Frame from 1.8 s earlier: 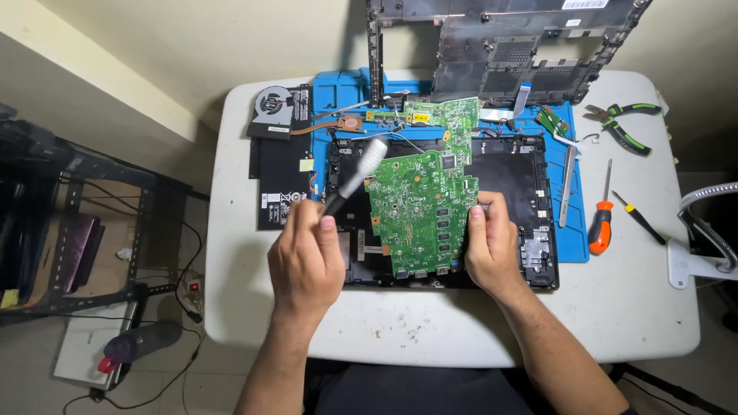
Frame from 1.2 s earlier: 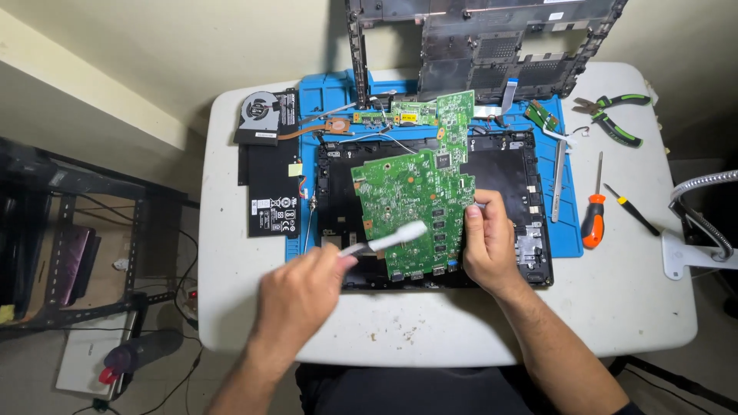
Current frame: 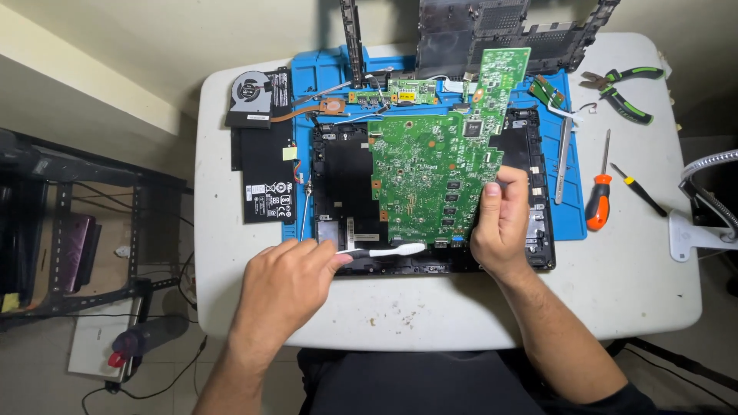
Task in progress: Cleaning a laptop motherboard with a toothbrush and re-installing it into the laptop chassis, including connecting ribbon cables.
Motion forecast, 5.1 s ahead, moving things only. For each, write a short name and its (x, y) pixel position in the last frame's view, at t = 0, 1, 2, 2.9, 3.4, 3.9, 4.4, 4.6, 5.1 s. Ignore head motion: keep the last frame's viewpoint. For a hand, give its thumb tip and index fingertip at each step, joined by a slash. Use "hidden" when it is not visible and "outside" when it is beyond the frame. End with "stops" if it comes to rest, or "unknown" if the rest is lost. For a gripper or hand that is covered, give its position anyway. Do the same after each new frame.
green laptop motherboard: (436, 175) (445, 173) (415, 190) (409, 193) (408, 193) (414, 188) (412, 191) (408, 190) (403, 200)
white and gray toothbrush: (357, 254) (355, 250) (330, 222) (359, 227) (366, 236) (324, 211) (374, 244) (334, 204) (363, 203)
left hand: (350, 262)/(326, 267) (343, 252)/(313, 273) (318, 231)/(292, 253) (349, 238)/(327, 246) (360, 248)/(338, 251) (316, 225)/(296, 241) (370, 255)/(344, 261) (330, 219)/(305, 209) (352, 213)/(335, 224)
right hand: (496, 185)/(484, 175) (499, 185)/(491, 180) (471, 192)/(463, 191) (469, 197)/(456, 189) (469, 196)/(454, 189) (474, 192)/(461, 184) (471, 193)/(458, 184) (467, 194)/(456, 185) (460, 199)/(451, 190)

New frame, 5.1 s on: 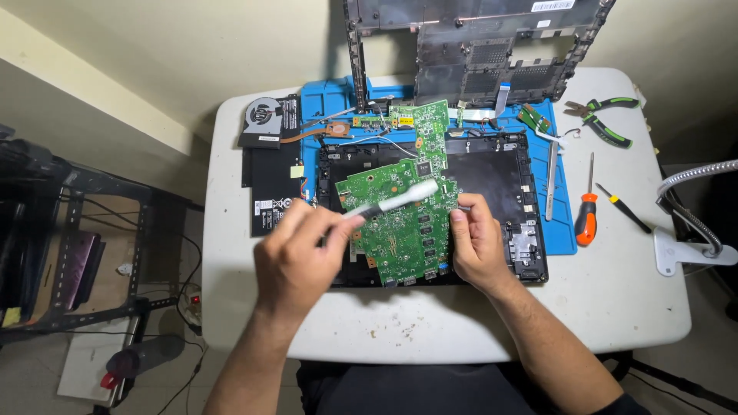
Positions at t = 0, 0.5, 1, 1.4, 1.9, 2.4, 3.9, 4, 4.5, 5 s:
green laptop motherboard: (404, 214) (412, 203) (436, 184) (447, 157) (447, 160) (402, 199) (393, 206) (403, 199) (394, 208) (399, 205)
white and gray toothbrush: (368, 212) (391, 255) (315, 225) (383, 274) (353, 238) (359, 207) (271, 182) (256, 214) (259, 227) (254, 216)
left hand: (358, 222)/(342, 232) (384, 259)/(365, 262) (303, 235)/(298, 231) (373, 280)/(364, 274) (345, 249)/(333, 245) (347, 220)/(336, 217) (253, 191)/(261, 190) (242, 229)/(285, 246) (314, 258)/(305, 254) (308, 246)/(287, 252)
right hand: (457, 213)/(448, 205) (470, 210)/(455, 204) (478, 198)/(474, 187) (468, 196)/(489, 187) (468, 199)/(487, 191) (430, 232)/(441, 212) (434, 232)/(438, 219) (443, 229)/(442, 230) (405, 267)/(441, 250) (441, 226)/(448, 183)

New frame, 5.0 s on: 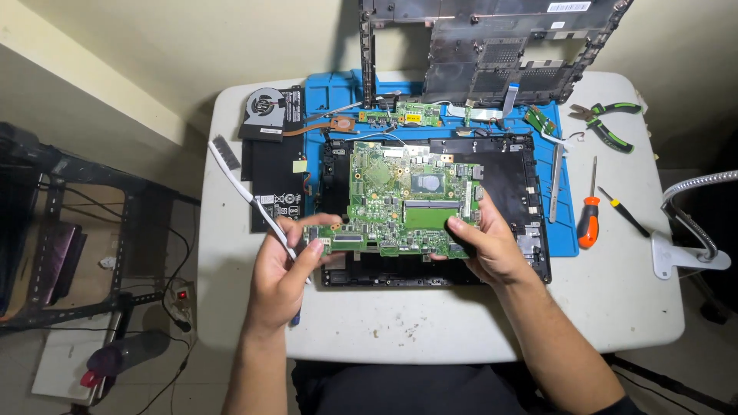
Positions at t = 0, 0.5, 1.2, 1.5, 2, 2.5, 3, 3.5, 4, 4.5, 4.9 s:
green laptop motherboard: (409, 203) (432, 174) (442, 159) (443, 158) (418, 176) (372, 204) (389, 212) (393, 212) (382, 202) (418, 197) (414, 197)
white and gray toothbrush: (262, 211) (411, 256) (403, 257) (416, 259) (287, 221) (304, 214) (322, 207) (324, 205) (282, 199) (284, 209) (228, 260)
left hand: (317, 244)/(295, 250) (392, 266)/(385, 269) (389, 267)/(381, 270) (401, 268)/(388, 277) (373, 252)/(333, 236) (362, 223)/(343, 222) (381, 222)/(360, 216) (387, 220)/(366, 210) (379, 250)/(362, 231) (358, 235)/(337, 215) (316, 247)/(285, 260)
right hand: (449, 225)/(455, 182) (489, 202)/(483, 187) (486, 205)/(487, 200) (487, 204)/(488, 191) (477, 211)/(463, 180) (442, 297)/(466, 245) (449, 269)/(445, 266) (457, 271)/(452, 268) (497, 251)/(473, 198) (455, 247)/(454, 230) (448, 243)/(470, 253)

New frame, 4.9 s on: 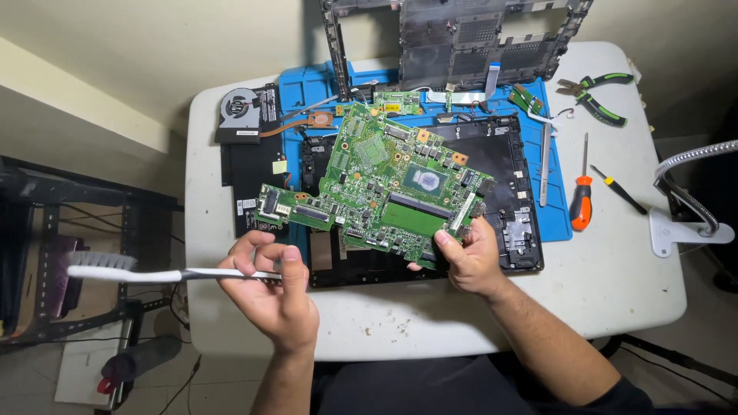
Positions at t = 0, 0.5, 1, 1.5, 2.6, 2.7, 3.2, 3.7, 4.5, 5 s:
green laptop motherboard: (397, 191) (394, 193) (389, 200) (388, 196) (392, 190) (392, 191) (391, 191) (390, 192) (372, 219) (362, 230)
white and gray toothbrush: (196, 274) (289, 275) (320, 241) (329, 229) (349, 251) (349, 252) (341, 256) (339, 253) (314, 251) (326, 255)
left hand: (289, 254)/(258, 269) (350, 250)/(307, 263) (366, 229)/(325, 245) (375, 233)/(333, 240) (341, 263)/(324, 289) (340, 263)/(322, 287) (334, 266)/(313, 295) (332, 265)/(312, 292) (300, 253)/(274, 262) (317, 257)/(289, 254)
right hand: (434, 236)/(457, 244) (434, 235)/(448, 241) (419, 245)/(418, 218) (418, 243)/(417, 217) (425, 237)/(430, 215) (425, 237)/(427, 217) (424, 237)/(427, 219) (425, 238)/(427, 220) (416, 251)/(431, 252) (408, 259)/(436, 264)

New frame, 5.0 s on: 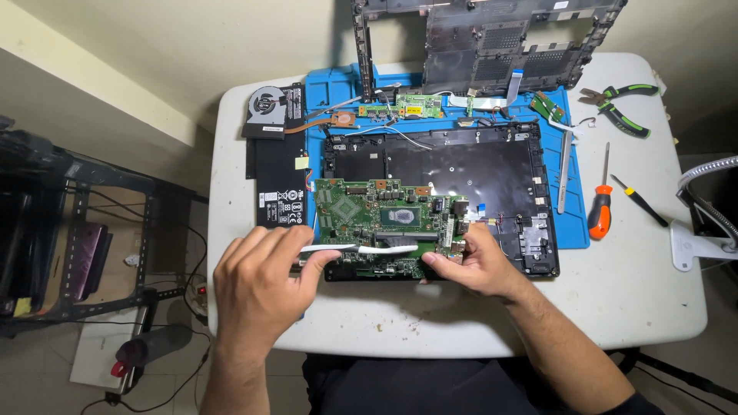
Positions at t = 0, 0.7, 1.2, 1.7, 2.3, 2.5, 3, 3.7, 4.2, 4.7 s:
green laptop motherboard: (381, 228) (384, 226) (407, 207) (416, 204) (393, 220) (393, 224) (396, 219) (392, 215) (389, 218) (405, 187)
white and gray toothbrush: (346, 249) (354, 246) (320, 258) (282, 235) (302, 213) (328, 215) (348, 203) (412, 212) (405, 210) (436, 236)
left hand: (338, 250)/(311, 246) (349, 247)/(314, 248) (314, 265)/(287, 271) (274, 243)/(250, 258) (296, 221)/(271, 233) (320, 220)/(293, 231) (341, 210)/(310, 216) (403, 218)/(370, 223) (393, 217)/(365, 223) (425, 242)/(391, 257)
right hand: (425, 258)/(452, 265) (427, 258)/(448, 262) (455, 240)/(457, 221) (458, 234)/(462, 213) (440, 249)/(438, 236) (439, 255)/(437, 240) (442, 246)/(441, 233) (428, 245)/(426, 239) (431, 246)/(430, 241) (445, 233)/(463, 237)

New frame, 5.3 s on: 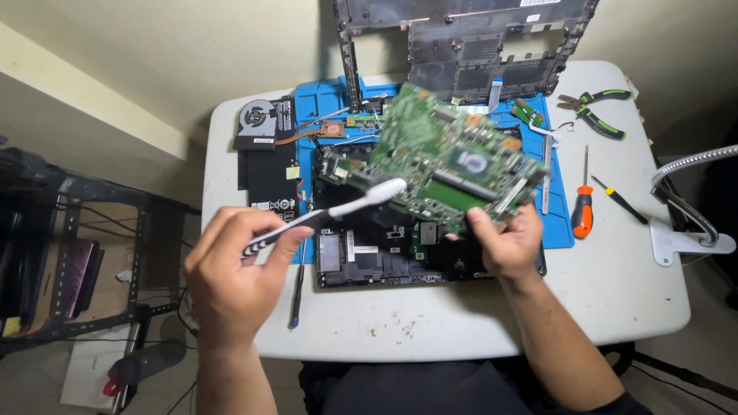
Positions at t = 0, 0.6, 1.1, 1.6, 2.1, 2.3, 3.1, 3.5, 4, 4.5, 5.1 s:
green laptop motherboard: (444, 164) (473, 169) (419, 224) (419, 212) (410, 183) (416, 180) (418, 197) (414, 208) (409, 257) (396, 262) (273, 276)
white and gray toothbrush: (316, 219) (294, 227) (296, 227) (275, 227) (275, 252) (293, 259) (266, 259) (258, 252) (270, 235) (297, 247) (145, 282)
left hand: (307, 231)/(282, 228) (320, 251)/(300, 247) (335, 255)/(316, 257) (305, 249)/(299, 252) (339, 270)/(313, 278) (356, 279)/(329, 284) (328, 273)/(304, 280) (319, 271)/(296, 277) (313, 263)/(299, 266) (337, 271)/(319, 274) (199, 296)/(180, 303)
right hand: (475, 213)/(484, 194) (507, 197)/(511, 179) (476, 240)/(480, 229) (497, 216)/(483, 219) (486, 241)/(476, 205) (463, 233)/(481, 223) (449, 249)/(452, 224) (444, 259)/(457, 228) (437, 222)/(415, 204) (393, 206)/(382, 200) (397, 206)/(396, 178)

